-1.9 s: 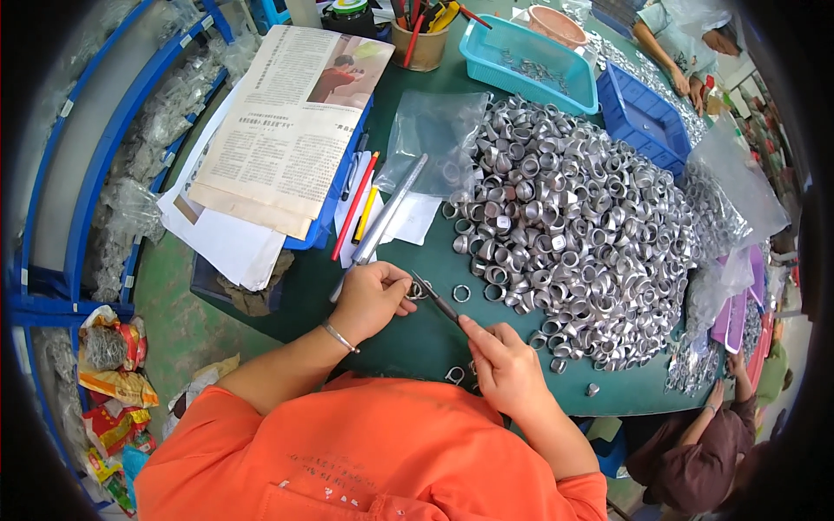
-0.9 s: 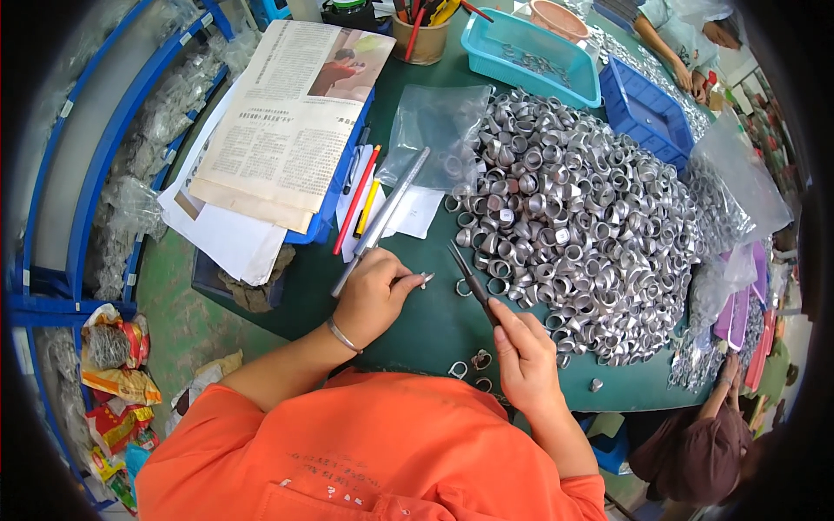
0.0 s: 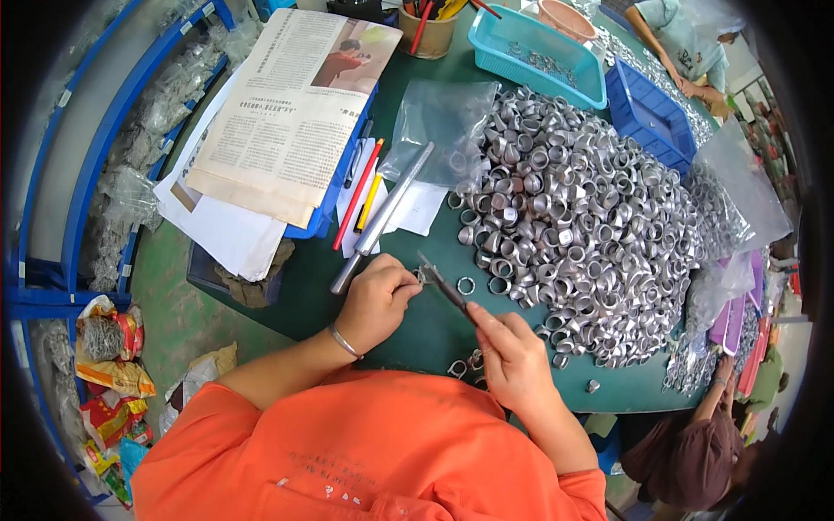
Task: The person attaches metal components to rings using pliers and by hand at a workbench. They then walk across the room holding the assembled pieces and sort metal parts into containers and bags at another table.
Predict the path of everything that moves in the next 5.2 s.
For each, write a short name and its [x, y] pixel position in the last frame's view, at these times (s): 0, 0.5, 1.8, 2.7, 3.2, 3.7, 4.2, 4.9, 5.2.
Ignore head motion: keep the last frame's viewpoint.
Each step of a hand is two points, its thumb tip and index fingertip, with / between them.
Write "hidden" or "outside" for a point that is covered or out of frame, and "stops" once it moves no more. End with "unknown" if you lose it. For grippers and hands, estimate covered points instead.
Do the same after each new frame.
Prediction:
green-handled pliers: [451, 294] [449, 295] [480, 301] stops
handful of silver rings with fittings: [422, 275] [418, 281] [473, 353] [475, 335] [476, 326] [480, 319] hidden hidden hidden
left hand: [416, 288]/[411, 285] [417, 291]/[408, 273] [456, 346]/[461, 338] [453, 351]/[469, 336] [469, 326]/[457, 327] [474, 303]/[463, 313] [454, 287]/[453, 302] [471, 288]/[465, 324] [467, 287]/[463, 321]
right hand: [485, 341]/[475, 309] [482, 335]/[471, 304] [461, 366]/[468, 337] [482, 345]/[470, 345] [468, 344]/[486, 317] [470, 323]/[490, 303] [463, 315]/[485, 300] [486, 303]/[494, 304] [478, 304]/[489, 309]

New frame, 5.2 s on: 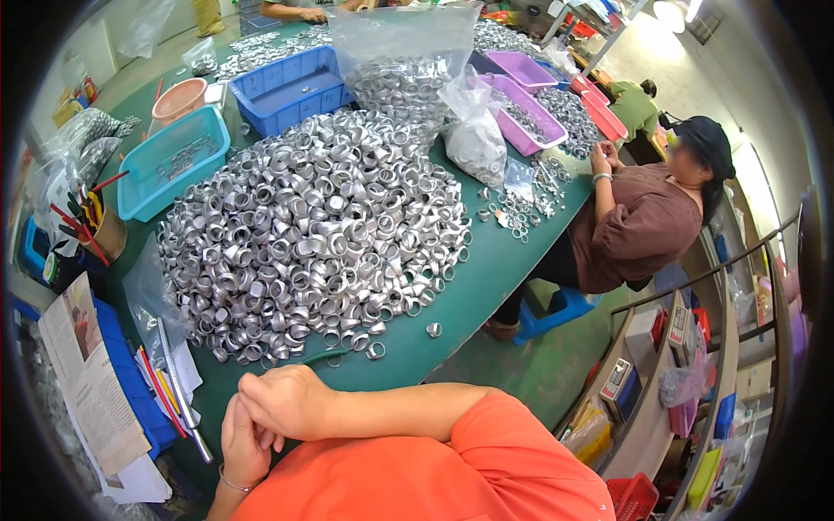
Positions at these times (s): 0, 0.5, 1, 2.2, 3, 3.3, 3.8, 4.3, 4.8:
handful of silver rings with fittings: hidden hidden [254, 414] [257, 420] [272, 419] [243, 411] [280, 425] [286, 422] [294, 444]
left hand: [232, 398]/[262, 414] [255, 405]/[263, 419] [253, 405]/[264, 402] [272, 419]/[274, 407] [282, 423]/[271, 409] [256, 406]/[251, 399] [268, 412]/[282, 399] [278, 409]/[288, 404] [290, 417]/[295, 425]
right hand: [244, 403]/[256, 397] [247, 385]/[261, 386] [271, 381]/[267, 372] [327, 407]/[308, 404] [325, 425]/[314, 424] [313, 406]/[301, 405] [295, 415]/[278, 411] [433, 337]/[436, 320] [336, 410]/[309, 357]

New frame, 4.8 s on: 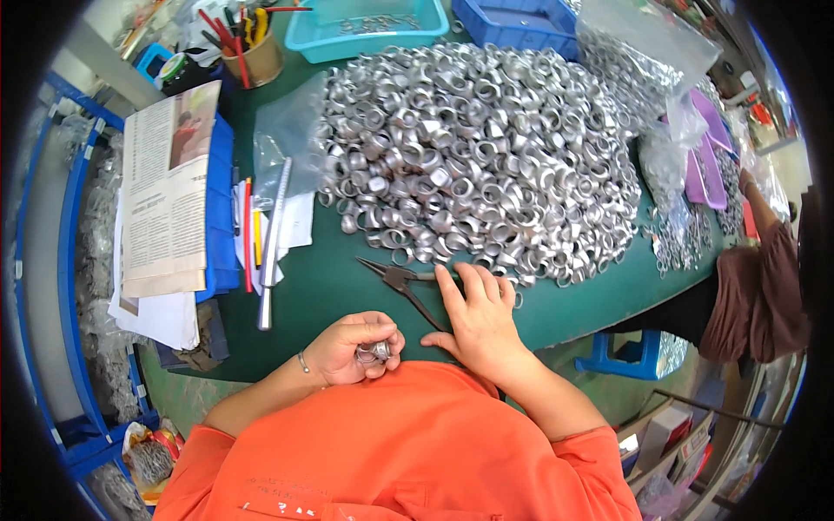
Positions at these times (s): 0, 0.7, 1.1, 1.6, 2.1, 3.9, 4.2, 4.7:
green-handled pliers: [405, 280] [389, 147] [307, 11] [249, 11] [258, 3] hidden hidden hidden
handful of silver rings with fittings: [375, 353] [417, 303] [432, 297] [458, 293] [462, 291] [352, 296] [356, 298] [368, 306]
left hand: [388, 323]/[389, 334] [424, 274]/[428, 281] [439, 270]/[446, 277] [462, 268]/[471, 275] [465, 267]/[476, 272] [360, 263]/[366, 266] [357, 269]/[362, 272] [367, 281]/[371, 284]
right hand: [434, 337]/[446, 272] [403, 171]/[385, 125] [338, 15]/[334, 4] outside outside [641, 253]/[649, 238] [661, 245]/[666, 243] [686, 129]/[693, 134]

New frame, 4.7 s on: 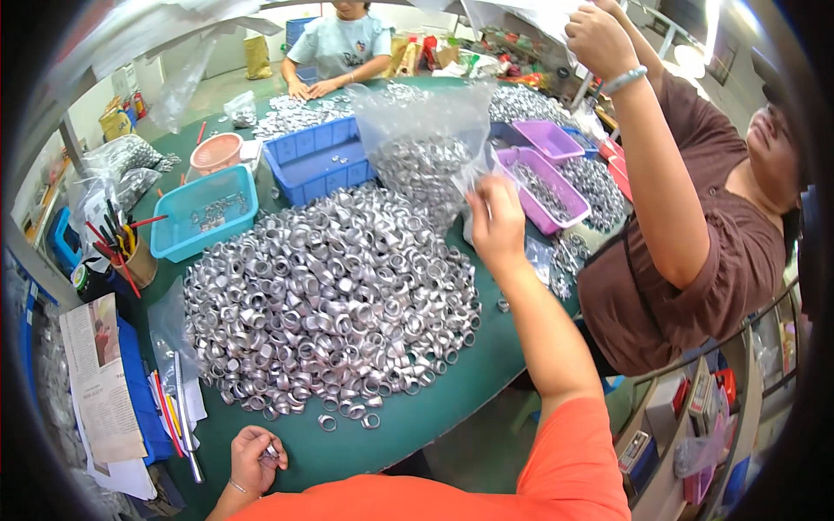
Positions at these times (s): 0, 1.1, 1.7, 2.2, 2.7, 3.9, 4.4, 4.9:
handful of silver rings with fittings: [270, 452] [269, 454] [270, 455] [272, 452] [271, 454] [259, 494] [273, 485] outside
left hand: [261, 434]/[266, 435] [262, 439]/[267, 439] [262, 439]/[267, 441] [263, 438]/[267, 439] [261, 438]/[265, 438] [260, 479]/[257, 480] [273, 472]/[267, 472] outside
right hand: [478, 194]/[485, 194] [494, 155]/[488, 147] [474, 332]/[477, 326] [498, 283]/[500, 278] [510, 304]/[508, 292] [472, 339]/[469, 330] [270, 419]/[249, 422] outside

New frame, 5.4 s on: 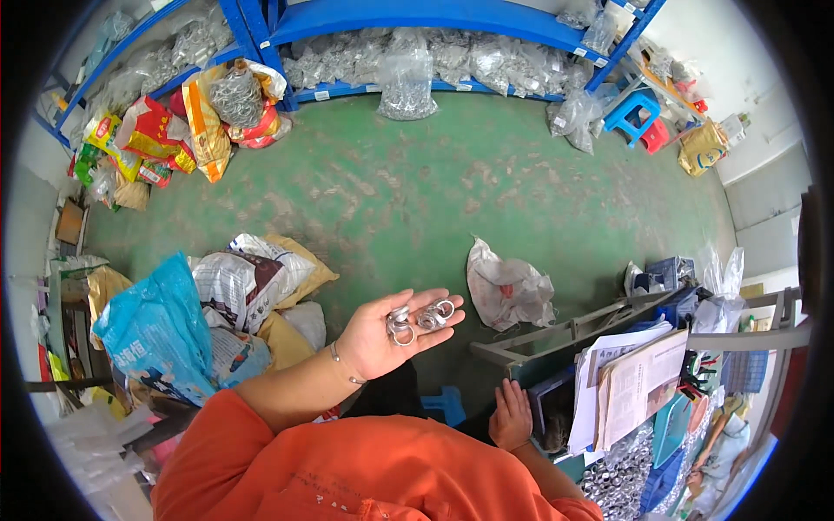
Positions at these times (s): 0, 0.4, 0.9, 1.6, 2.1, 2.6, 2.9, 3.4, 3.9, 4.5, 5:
handful of silver rings with fittings: [417, 322] [412, 307] [442, 233] [423, 70] [390, 12] [383, 2] [365, 20] [324, 71] [337, 72] [367, 38] [394, 19]
silver metal ring piece: hidden hidden hidden [448, 61] [392, 9] [387, 15] [419, 29] [408, 65] [419, 92] [431, 105] hidden
left hand: [408, 293]/[447, 294] [409, 301]/[432, 286] [441, 224]/[455, 225] [424, 49]/[461, 60] [385, 2]/[412, 5] outside [360, 17]/[369, 18] [321, 68]/[327, 70] [333, 69]/[339, 71] [363, 35]/[371, 37] [398, 18]/[408, 20]
right hand: [498, 412]/[499, 389] [490, 397]/[487, 381] [465, 229]/[467, 216] [458, 68]/[458, 52] [391, 15]/[394, 4] [383, 20]/[387, 12] [421, 29]/[418, 31] [407, 65]/[409, 66] [419, 92]/[419, 94] [428, 101]/[427, 105] [393, 156]/[393, 156]

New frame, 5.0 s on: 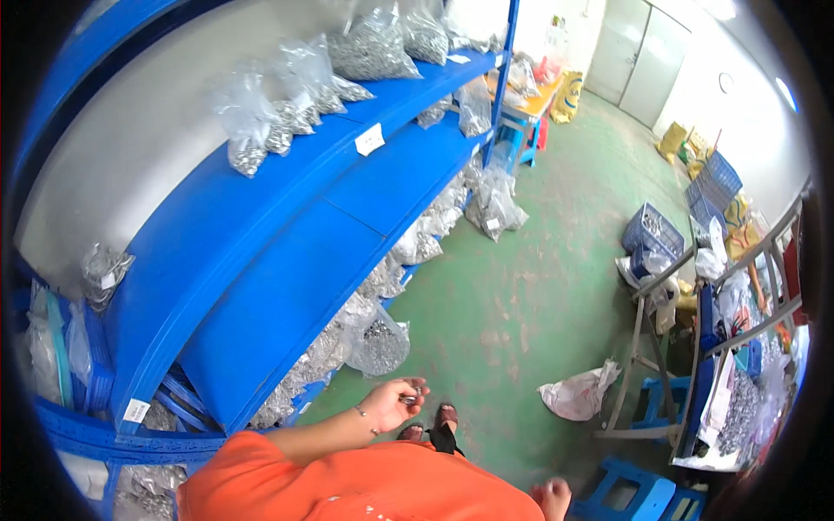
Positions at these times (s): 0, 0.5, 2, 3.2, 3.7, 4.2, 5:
handful of silver rings with fittings: [409, 397] [447, 412] [588, 455] [656, 514] [677, 511] outside hidden
left hand: [412, 392]/[421, 382] [451, 405]/[460, 396] [596, 453]/[600, 449] [659, 517]/[657, 518] [679, 514]/[676, 514] outside unknown
right hand: [546, 483]/[544, 482] [541, 452]/[537, 452] [616, 507]/[611, 508] outside unknown

